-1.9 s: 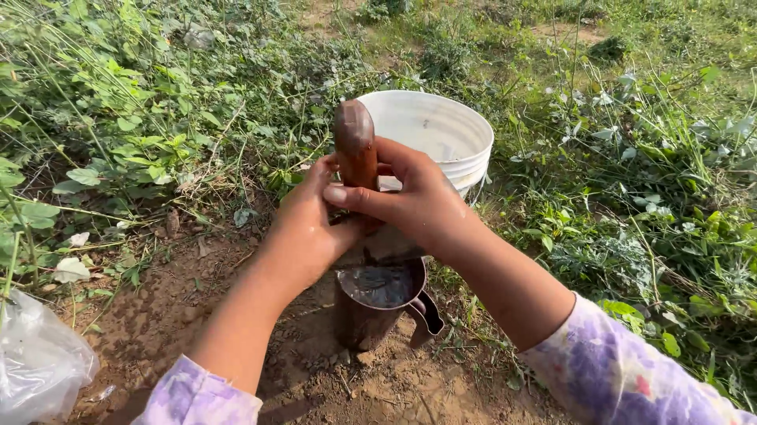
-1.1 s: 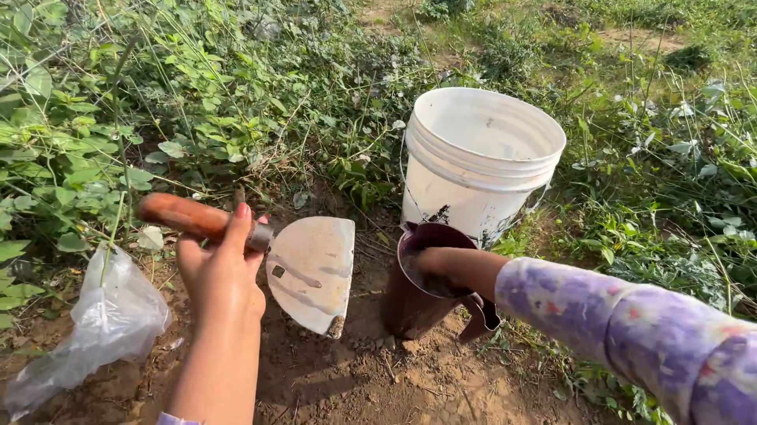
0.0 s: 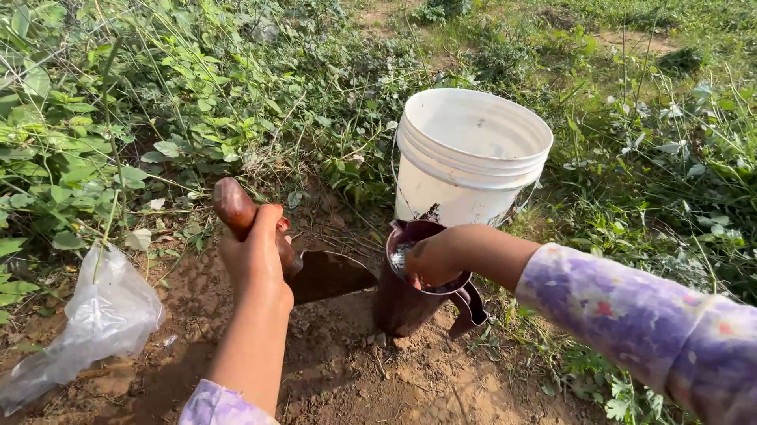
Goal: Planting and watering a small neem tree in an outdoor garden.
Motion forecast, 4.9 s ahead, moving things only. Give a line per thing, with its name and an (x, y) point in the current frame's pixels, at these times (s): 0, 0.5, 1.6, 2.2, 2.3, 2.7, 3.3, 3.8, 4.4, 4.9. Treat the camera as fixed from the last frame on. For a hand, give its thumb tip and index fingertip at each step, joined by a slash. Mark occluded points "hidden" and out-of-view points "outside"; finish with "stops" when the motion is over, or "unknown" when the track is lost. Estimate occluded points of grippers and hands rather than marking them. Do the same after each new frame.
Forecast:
wooden-handled metal hand trowel: (284, 254) (308, 267) (297, 267) (331, 261) (333, 260) (311, 252) (234, 200) outside hidden hidden
maroon plastic jug: (421, 283) (421, 283) (423, 275) (417, 277) (419, 277) (408, 282) (352, 256) (384, 251) hidden hidden
left hand: (274, 204)/(268, 213) (312, 210)/(305, 220) (291, 213)/(276, 205) (326, 219)/(305, 217) (327, 218)/(306, 216) (303, 222)/(282, 218) (199, 186)/(185, 186) outside unknown
right hand: (425, 277)/(418, 287) (407, 278)/(400, 272) (462, 305)/(465, 318) (447, 286)/(445, 311) (449, 287)/(444, 307) (445, 293)/(439, 307) (391, 271)/(382, 277) (518, 255)/(487, 282) unknown

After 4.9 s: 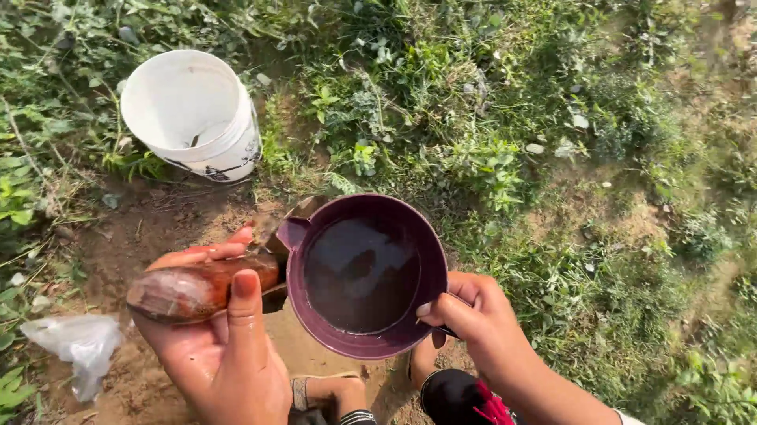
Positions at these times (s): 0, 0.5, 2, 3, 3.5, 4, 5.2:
wooden-handled metal hand trowel: (227, 281) outside outside outside outside outside outside
maroon plastic jug: (367, 275) outside outside outside outside outside outside
left hand: (254, 272)/(202, 266) outside outside outside outside outside outside
right hand: (432, 309)/(422, 317) outside outside outside outside outside outside

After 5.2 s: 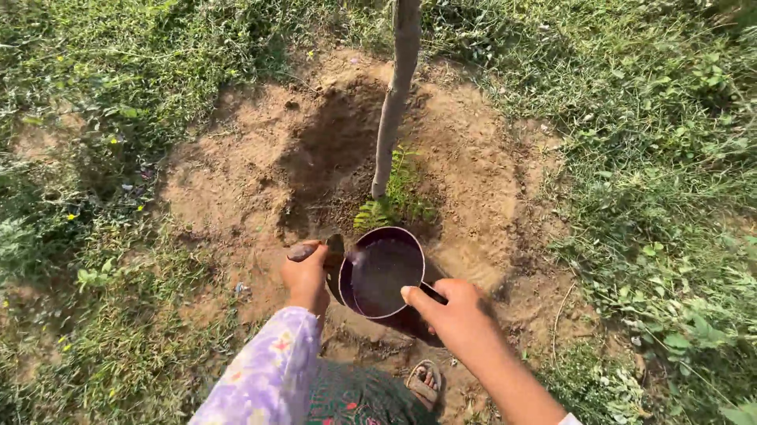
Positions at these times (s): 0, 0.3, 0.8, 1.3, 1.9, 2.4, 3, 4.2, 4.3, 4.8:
wooden-handled metal hand trowel: (319, 251) (314, 213) (339, 180) (347, 179) (371, 180) (391, 186) (368, 175) (355, 175) (355, 176) (353, 183)
maroon plastic jug: (384, 276) (376, 235) (394, 216) (397, 204) (433, 209) (443, 200) (434, 190) (464, 165) (466, 164) (463, 151)
left hand: (329, 243)/(318, 239) (330, 218)/(323, 210) (351, 188)/(346, 177) (358, 189)/(353, 181) (378, 191)/(376, 179) (392, 200)/(392, 180) (375, 186)/(368, 168) (362, 179)/(350, 167) (363, 181)/(351, 170) (365, 185)/(350, 179)
right hand: (411, 290)/(432, 317) (384, 231)/(407, 255) (391, 207)/(410, 227) (388, 188)/(414, 210) (418, 195)/(442, 211) (423, 190)/(453, 204) (414, 183)/(442, 194) (417, 178)/(448, 166) (416, 180)/(446, 165) (407, 185)/(429, 166)

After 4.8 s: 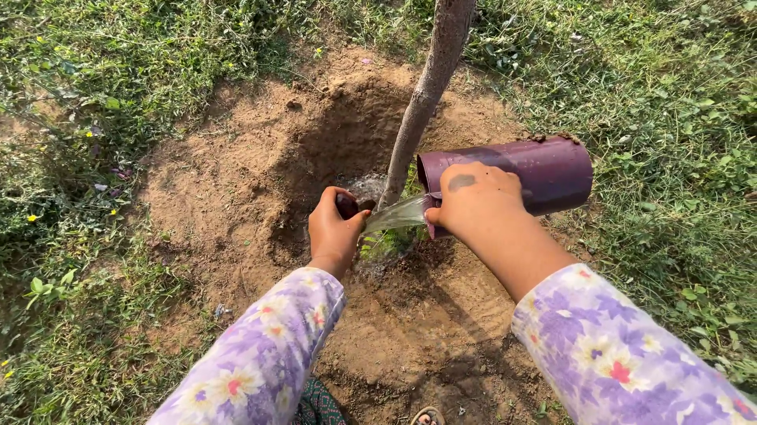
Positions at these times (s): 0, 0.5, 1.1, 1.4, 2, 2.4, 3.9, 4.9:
wooden-handled metal hand trowel: (352, 207) (351, 210) (326, 224) (284, 234) (7, 299) hidden hidden hidden
maroon plastic jug: (506, 179) (488, 196) (450, 218) (411, 225) (101, 288) hidden hidden hidden
left hand: (368, 211)/(349, 201) (367, 214)/(348, 207) (338, 230)/(318, 221) (300, 240)/(280, 230) (50, 289)/(3, 280) unknown
right hand: (426, 220)/(456, 195) (412, 243)/(438, 219) (378, 265)/(405, 241) (336, 274)/(379, 253) (87, 325)/(183, 332) unknown

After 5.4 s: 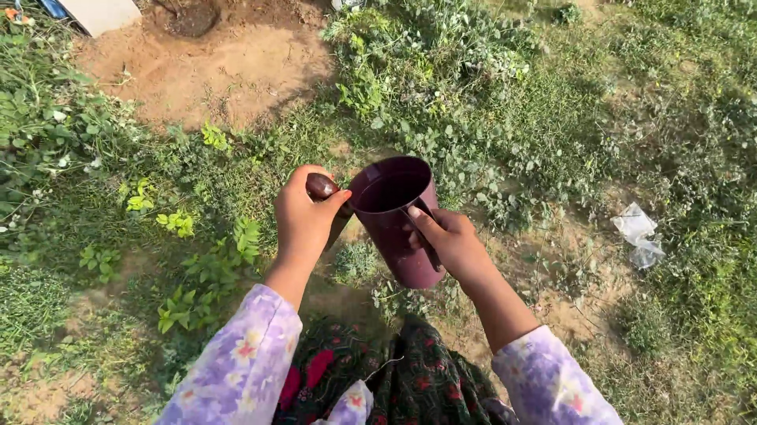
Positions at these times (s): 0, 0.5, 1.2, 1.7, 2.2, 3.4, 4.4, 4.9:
wooden-handled metal hand trowel: (331, 198) (315, 25) outside outside outside outside outside outside
maroon plastic jug: (399, 220) (372, 66) outside outside outside outside outside outside
left hand: (348, 196)/(328, 183) (332, 25)/(317, 14) outside outside outside outside outside outside
right hand: (415, 212)/(411, 237) (383, 29)/(382, 52) outside outside outside outside outside outside

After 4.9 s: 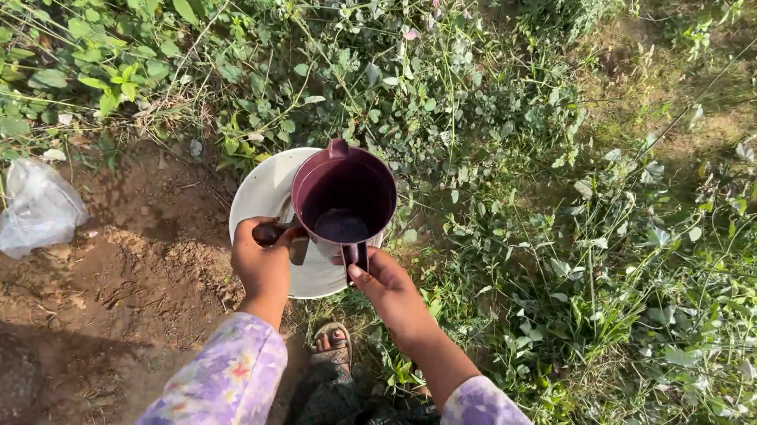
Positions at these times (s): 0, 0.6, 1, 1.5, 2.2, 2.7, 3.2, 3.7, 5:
maroon plastic jug: (344, 198) (337, 213) (342, 228) stops
clear plastic bag: (38, 209) (38, 209) (38, 209) (38, 209) (38, 209) (38, 209) (30, 211) (85, 215) (298, 196)
left hand: (292, 230)/(272, 221) (286, 235)/(274, 225) (269, 228)/(268, 214) (242, 238)/(239, 230) (50, 291)/(62, 288) (48, 246)/(34, 228) (69, 214)/(59, 204) (91, 227)/(86, 212) (295, 249)/(296, 219)
right hand: (353, 268)/(344, 258) (335, 271)/(335, 258) (326, 266)/(331, 262) (303, 285)/(307, 279) (71, 318)/(87, 299) (14, 284)/(7, 255) (73, 245)/(66, 224) (84, 248)/(98, 214) (294, 241)/(323, 225)

